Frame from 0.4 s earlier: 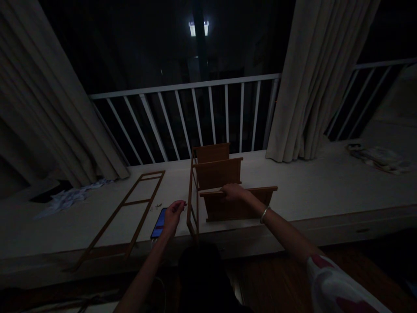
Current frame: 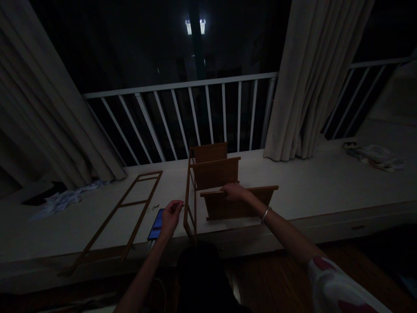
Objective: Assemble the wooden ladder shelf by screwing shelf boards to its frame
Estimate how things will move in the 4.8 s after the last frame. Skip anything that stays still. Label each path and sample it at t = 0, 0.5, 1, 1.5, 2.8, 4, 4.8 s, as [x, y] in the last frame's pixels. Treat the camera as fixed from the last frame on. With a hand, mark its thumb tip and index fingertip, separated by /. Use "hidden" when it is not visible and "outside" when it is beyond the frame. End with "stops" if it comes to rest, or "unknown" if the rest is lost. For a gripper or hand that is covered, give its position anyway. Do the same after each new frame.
wooden shelf board: [238, 203] [238, 204] [237, 203] [235, 204] [229, 212] stops
small dark screw: [182, 205] [184, 206] [183, 207] hidden [179, 215] stops
left hand: [183, 204]/[183, 203] [183, 207]/[183, 206] [184, 211]/[184, 205] [187, 212]/[184, 203] [185, 214]/[185, 209] stops
right hand: [224, 201]/[223, 194] [223, 201]/[222, 194] [223, 201]/[222, 195] [216, 199]/[219, 194] [212, 208]/[213, 202] [210, 207]/[212, 203] [209, 208]/[210, 202]

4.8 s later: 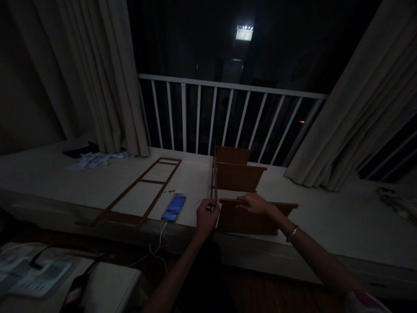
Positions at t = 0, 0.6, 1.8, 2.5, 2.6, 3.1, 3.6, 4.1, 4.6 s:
wooden shelf board: [254, 217] [253, 213] [261, 217] [260, 219] stops
small dark screw: [213, 205] [215, 206] [221, 206] [220, 204] stops
left hand: [218, 206]/[218, 201] [222, 206]/[220, 200] [228, 208]/[225, 202] [224, 210]/[222, 202] stops
right hand: [239, 208]/[238, 203] [240, 206]/[240, 201] [246, 209]/[245, 203] [237, 209]/[232, 200] [237, 209]/[229, 197] [241, 210]/[225, 199] stops

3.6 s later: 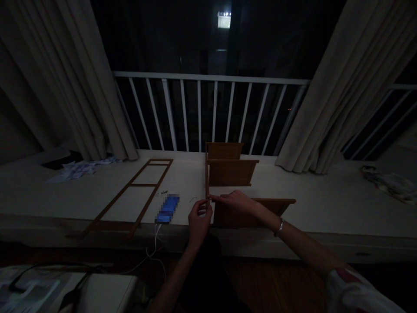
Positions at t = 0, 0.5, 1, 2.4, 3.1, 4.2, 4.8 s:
wooden shelf board: [250, 214] [250, 214] [249, 214] [249, 214] [249, 213] [243, 206] [249, 210]
left hand: [211, 207]/[208, 201] [211, 208]/[208, 201] [209, 208]/[207, 202] [202, 207]/[202, 203] [190, 210]/[192, 207] [194, 199]/[193, 198] [198, 200]/[200, 197]

